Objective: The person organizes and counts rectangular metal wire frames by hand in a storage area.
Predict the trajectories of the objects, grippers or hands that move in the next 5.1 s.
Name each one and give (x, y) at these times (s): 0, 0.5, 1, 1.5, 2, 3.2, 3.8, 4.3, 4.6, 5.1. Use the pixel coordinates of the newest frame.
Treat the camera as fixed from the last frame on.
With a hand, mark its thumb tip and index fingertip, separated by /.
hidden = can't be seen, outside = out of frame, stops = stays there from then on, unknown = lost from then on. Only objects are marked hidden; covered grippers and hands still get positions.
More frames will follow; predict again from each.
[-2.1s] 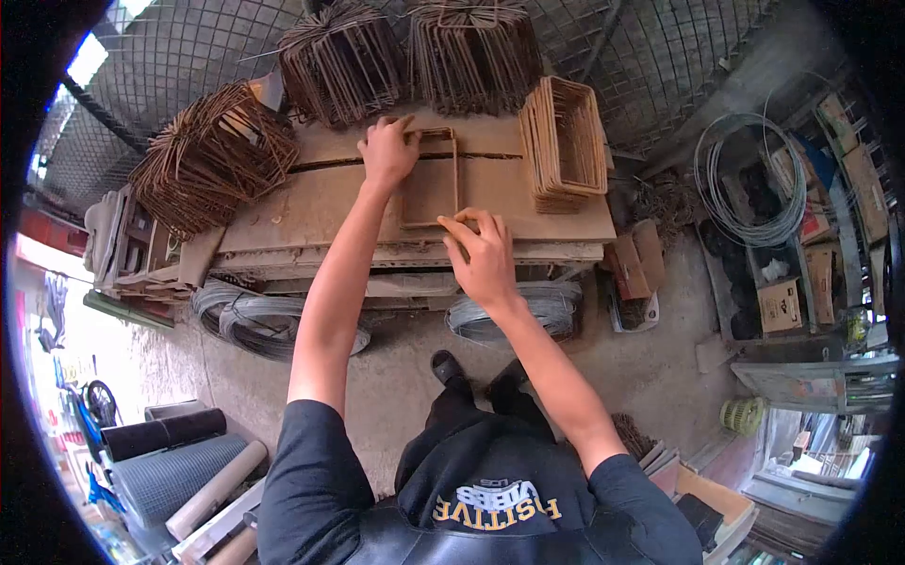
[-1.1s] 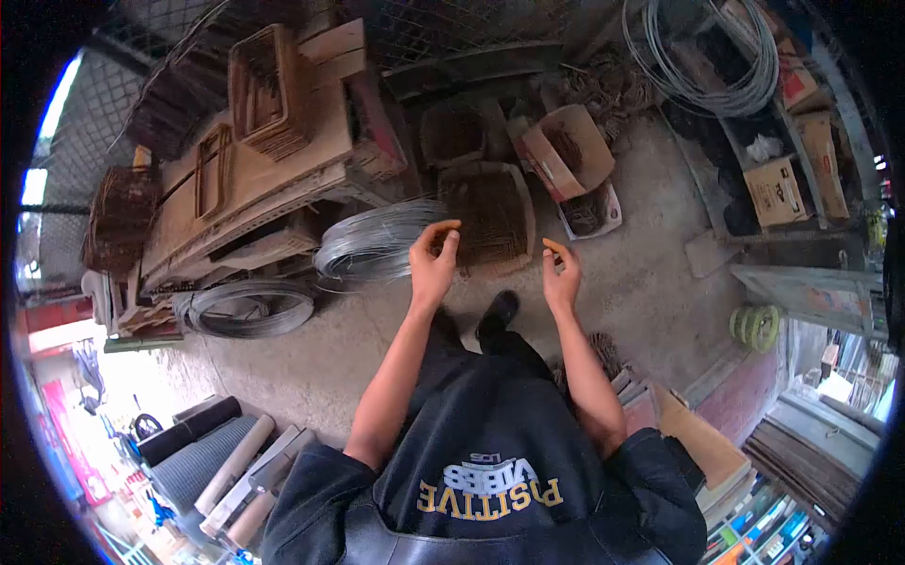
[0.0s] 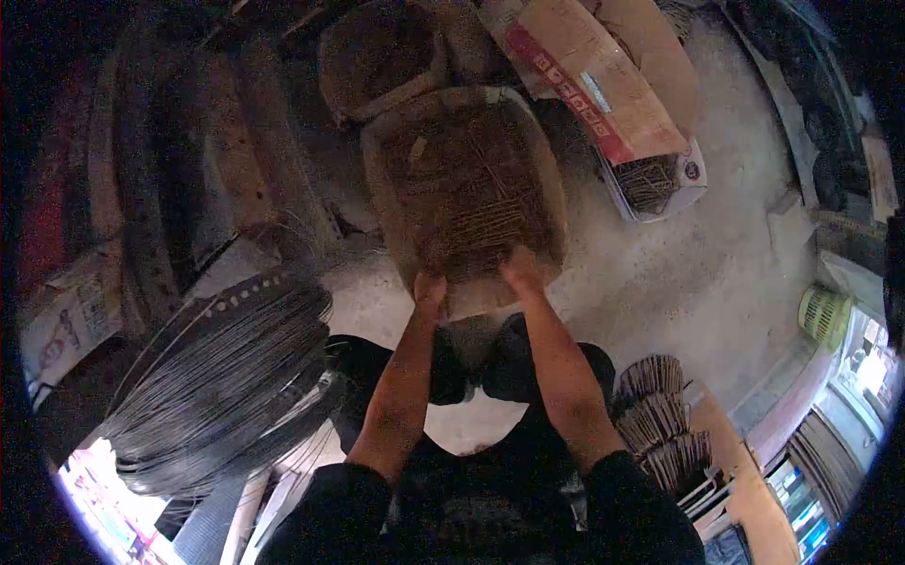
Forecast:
rusty rectangular wire frame: hidden (470, 264) (539, 317) hidden hidden hidden hidden hidden hidden hidden
left hand: (411, 262)/(428, 254) (425, 274)/(433, 271) (434, 360)/(431, 333) unknown
right hand: (496, 261)/(512, 247) (507, 236)/(504, 237) (663, 287)/(673, 271) unknown

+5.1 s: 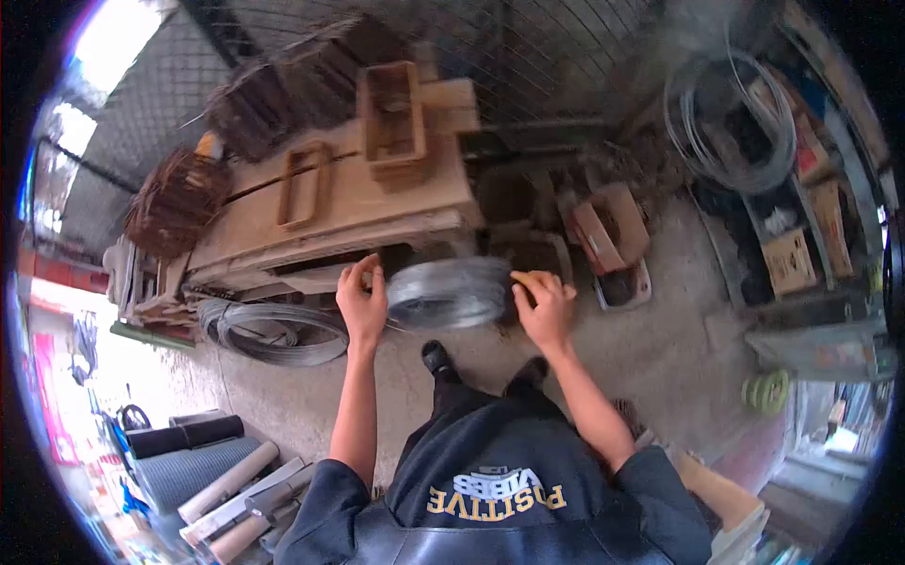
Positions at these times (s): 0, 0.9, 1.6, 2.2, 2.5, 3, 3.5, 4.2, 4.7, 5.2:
rusty rectangular wire frame: hidden hidden (519, 327) (555, 307) (576, 299) (541, 297) (397, 269) (285, 185) (299, 181) (296, 183)
left hand: (376, 268)/(372, 256) (517, 328)/(516, 328) (494, 323)/(500, 323) (534, 310)/(531, 288) (553, 299)/(555, 272) (504, 294)/(511, 276) (331, 258)/(326, 242) (265, 148)/(270, 138) (293, 146)/(300, 142) (297, 150)/(298, 136)
right hand: (518, 288)/(515, 275) (567, 335)/(568, 330) (534, 330)/(535, 328) (578, 315)/(582, 311) (604, 310)/(604, 309) (576, 307)/(574, 303) (456, 289)/(460, 281) (290, 237)/(289, 227) (288, 220)/(288, 213) (293, 231)/(291, 217)

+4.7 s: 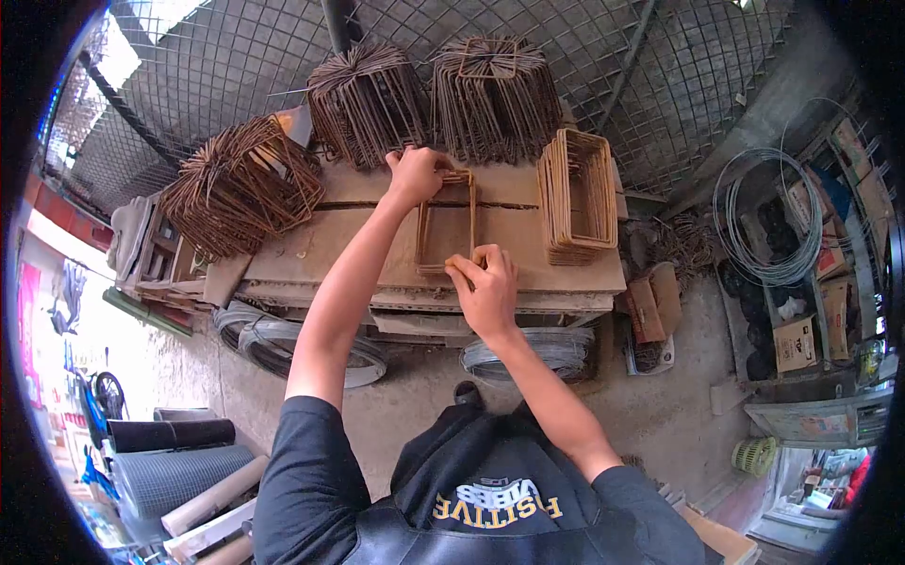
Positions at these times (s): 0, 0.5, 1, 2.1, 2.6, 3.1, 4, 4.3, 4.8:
rusty rectangular wire frame: hidden hidden hidden hidden (554, 379) (595, 365) (640, 351) (576, 330) (522, 262)
left hand: (439, 173)/(445, 170) (448, 181)/(451, 165) (511, 265)/(515, 248) (573, 388)/(574, 385) (539, 373)/(538, 372) (574, 363)/(571, 361) (640, 355)/(641, 342) (565, 337)/(560, 311) (460, 267)/(455, 253)
right hand: (452, 271)/(453, 262) (455, 284)/(456, 267) (561, 345)/(564, 332) (616, 390)/(620, 385) (568, 382)/(574, 373) (619, 363)/(621, 361) (667, 355)/(665, 349) (636, 352)/(632, 346) (547, 316)/(545, 310)

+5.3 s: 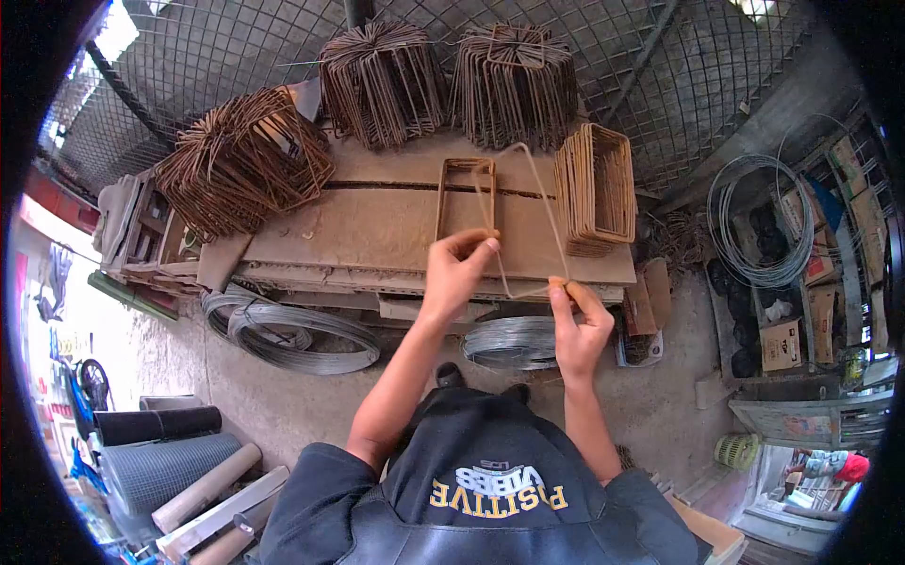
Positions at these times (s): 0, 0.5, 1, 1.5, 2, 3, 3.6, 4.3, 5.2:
rusty rectangular wire frame: (520, 222) (468, 204) stops
rusty rectangular wire frame: hidden hidden hidden hidden hidden hidden hidden (561, 359) (656, 349)
left hand: (494, 242)/(493, 237) (438, 215)/(433, 208) (441, 205)/(433, 201) (438, 204)/(434, 200) (435, 220)/(429, 219) (641, 380)/(643, 373) (548, 373)/(545, 376) (548, 361)/(546, 360) (648, 352)/(648, 337)
right hand: (554, 290)/(555, 282) (498, 265)/(503, 253) (494, 251)/(501, 244) (491, 252)/(499, 244) (510, 279)/(517, 263) (664, 387)/(665, 380) (585, 384)/(586, 380) (579, 361)/(584, 356) (683, 354)/(681, 349)

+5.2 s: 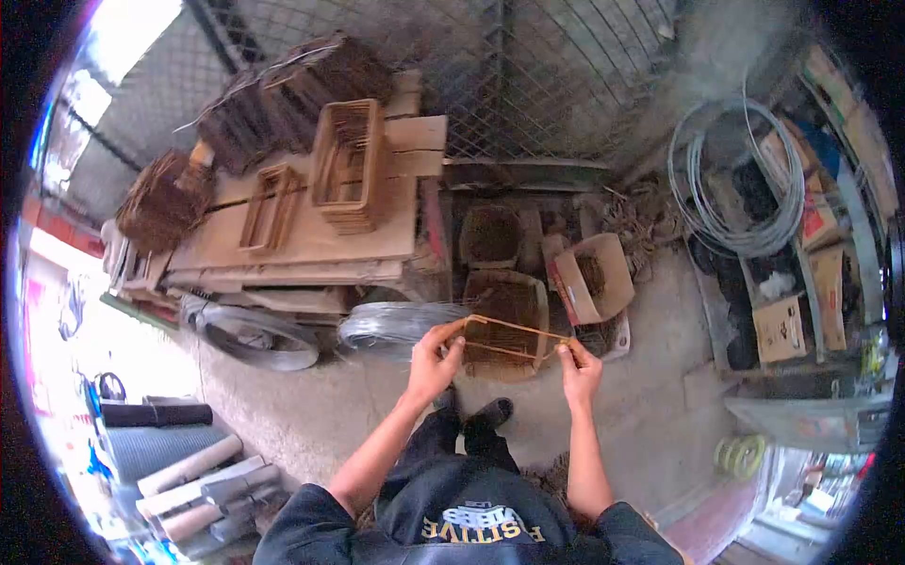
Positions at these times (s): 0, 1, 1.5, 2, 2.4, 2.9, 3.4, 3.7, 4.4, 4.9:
rusty rectangular wire frame: (509, 339) (247, 222) (259, 207) stops
left hand: (459, 340)/(461, 321) (213, 201)/(218, 188) (255, 169)/(261, 162) (257, 171)/(260, 166) (237, 199)/(237, 187) (268, 245)/(263, 242) (301, 241)/(285, 218) (482, 337)/(489, 317) (480, 356)/(479, 354) (477, 356)/(478, 347)
right hand: (560, 347)/(563, 340) (265, 267)/(262, 254) (241, 243)/(242, 237) (247, 250)/(248, 240) (277, 277)/(276, 261) (438, 350)/(438, 336) (557, 381)/(560, 370) (546, 377)/(549, 369) (512, 362)/(518, 359) (524, 356)/(531, 349)

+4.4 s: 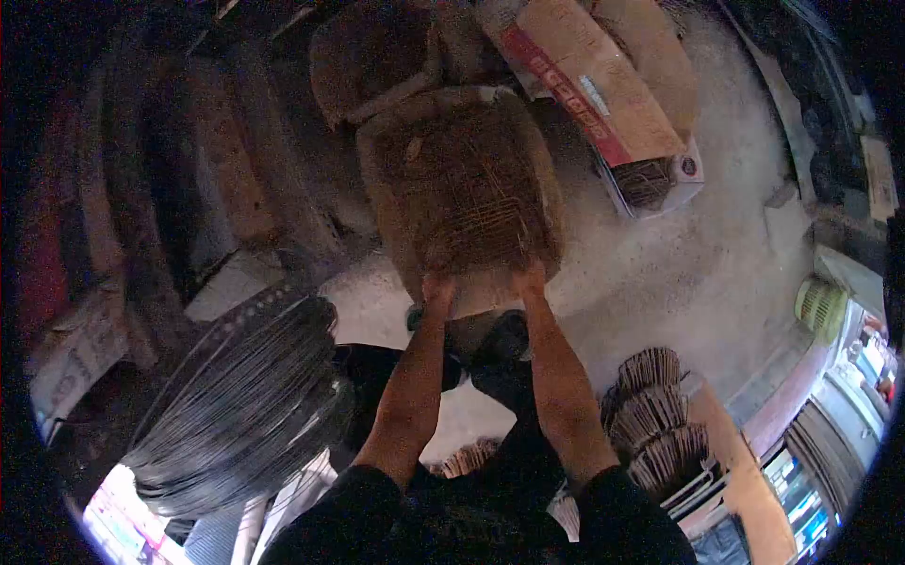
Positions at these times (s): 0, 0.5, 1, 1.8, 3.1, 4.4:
rusty rectangular wire frame: (481, 254) (487, 252) (595, 492) hidden hidden hidden
left hand: (449, 266)/(447, 260) (441, 276)/(438, 256) (367, 564)/(319, 491) unknown
right hand: (509, 259)/(518, 246) (529, 255)/(536, 235) (743, 442)/(742, 409) unknown

